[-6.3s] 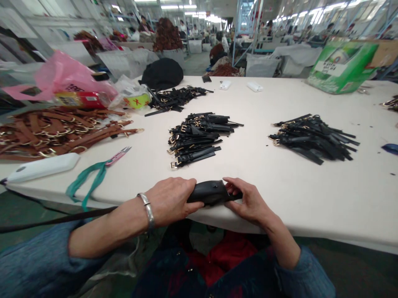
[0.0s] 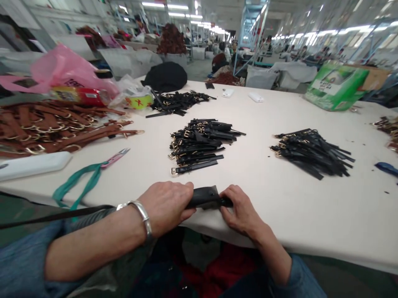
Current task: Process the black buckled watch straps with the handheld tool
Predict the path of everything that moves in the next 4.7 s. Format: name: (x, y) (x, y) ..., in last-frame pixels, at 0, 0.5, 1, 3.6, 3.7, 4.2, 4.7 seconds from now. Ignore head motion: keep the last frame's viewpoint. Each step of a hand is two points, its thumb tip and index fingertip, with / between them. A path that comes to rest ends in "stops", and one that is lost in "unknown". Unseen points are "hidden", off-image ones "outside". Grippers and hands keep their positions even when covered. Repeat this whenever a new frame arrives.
black corded electric trimmer: (197, 198) (184, 198) (186, 195) (196, 204) (187, 197) (174, 202) (179, 206)
left hand: (195, 207)/(187, 200) (182, 209)/(173, 204) (182, 205)/(173, 199) (192, 217)/(186, 204) (183, 211)/(176, 201) (173, 215)/(163, 207) (173, 222)/(172, 210)

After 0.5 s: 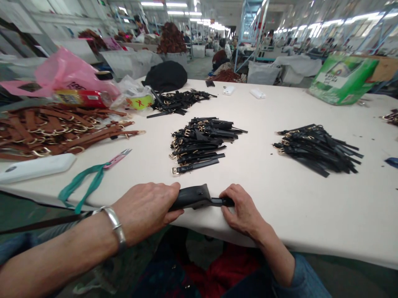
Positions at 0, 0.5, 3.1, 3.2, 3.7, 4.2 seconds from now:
black corded electric trimmer: (185, 198) (187, 195) (197, 203) (188, 197) (176, 201) (181, 205)
left hand: (183, 209)/(175, 204) (183, 205)/(174, 198) (193, 216)/(187, 204) (184, 211)/(178, 201) (174, 214)/(165, 207) (174, 222)/(173, 209)

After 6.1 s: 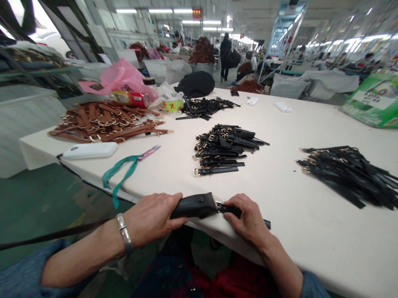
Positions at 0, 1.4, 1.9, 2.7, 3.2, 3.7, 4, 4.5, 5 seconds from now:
black corded electric trimmer: (190, 207) hidden hidden (208, 201) (201, 201) (196, 208) (211, 217) (195, 209) (194, 210)

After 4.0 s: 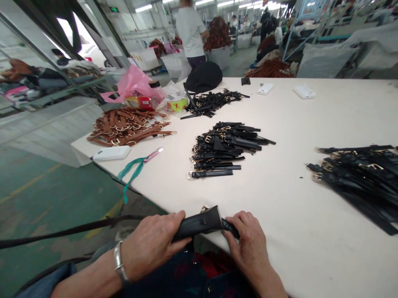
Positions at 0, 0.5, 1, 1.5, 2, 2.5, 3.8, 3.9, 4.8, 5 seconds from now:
black corded electric trimmer: (193, 225) (182, 214) (182, 215) (183, 214) (182, 215) (179, 216) (186, 209) (185, 208) (180, 208) (189, 210)
left hand: (188, 237)/(184, 230) (179, 226)/(173, 221) (179, 227)/(174, 221) (179, 227)/(174, 221) (179, 227)/(174, 221) (174, 229)/(170, 218) (181, 219)/(179, 208) (180, 219)/(178, 207) (173, 215)/(174, 208) (177, 216)/(180, 208)
right hand: (229, 231)/(226, 222) (233, 231)/(227, 219) (219, 220)/(216, 215) (218, 222)/(215, 220) (217, 219)/(215, 223) (216, 209)/(216, 213) (213, 221)/(213, 213) (213, 221)/(213, 213) (215, 221)/(213, 216) (216, 221)/(213, 217)

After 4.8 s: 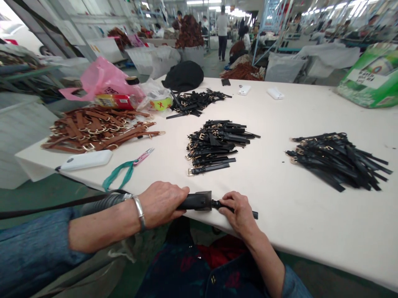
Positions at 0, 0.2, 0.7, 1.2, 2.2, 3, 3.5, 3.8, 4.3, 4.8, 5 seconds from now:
black corded electric trimmer: (190, 201) (199, 201) (193, 203) (193, 199) (183, 201) (195, 214) (186, 205) (187, 206) (187, 205) (189, 205) (185, 206)
left hand: (184, 208)/(184, 202) (189, 208)/(190, 201) (187, 209)/(185, 202) (188, 206)/(185, 199) (181, 209)/(176, 202) (188, 222)/(183, 215) (183, 214)/(177, 206) (183, 214)/(178, 207) (183, 213)/(178, 208) (183, 214)/(180, 208) (180, 216)/(177, 210)
right hand: (221, 209)/(218, 204) (221, 209)/(218, 205) (221, 209)/(218, 205) (222, 209)/(218, 204) (222, 210)/(219, 203) (224, 208)/(219, 203) (224, 210)/(220, 201) (239, 217)/(237, 209) (227, 209)/(224, 203) (224, 210)/(221, 204) (228, 206)/(225, 199)

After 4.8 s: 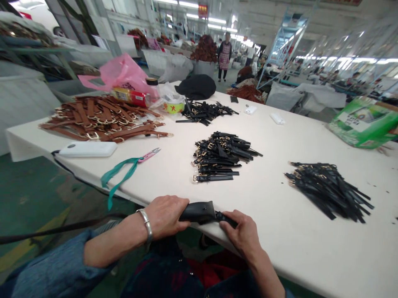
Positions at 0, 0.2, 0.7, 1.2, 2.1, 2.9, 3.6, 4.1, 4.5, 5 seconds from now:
black corded electric trimmer: (193, 212) (189, 212) (166, 203) (166, 216) (184, 217) (192, 219) (182, 212) (179, 214) (189, 221) (192, 218)
black strap with gold buckle: (213, 178) (213, 178) (213, 178) (212, 183) (227, 215) (228, 216) (224, 216) (223, 220) (229, 221) (228, 219)
left hand: (187, 221)/(183, 214) (184, 222)/(179, 215) (167, 212)/(157, 209) (164, 230)/(160, 225) (179, 228)/(176, 219) (186, 230)/(181, 223) (176, 224)/(169, 219) (173, 228)/(167, 220) (182, 234)/(177, 225) (184, 231)/(181, 222)
right hand: (225, 222)/(222, 215) (230, 219)/(226, 211) (270, 180)/(272, 173) (208, 186)/(207, 181) (224, 219)/(220, 214) (230, 221)/(225, 212) (229, 221)/(227, 215) (231, 222)/(224, 220) (228, 223)/(222, 217) (228, 223)/(221, 217)

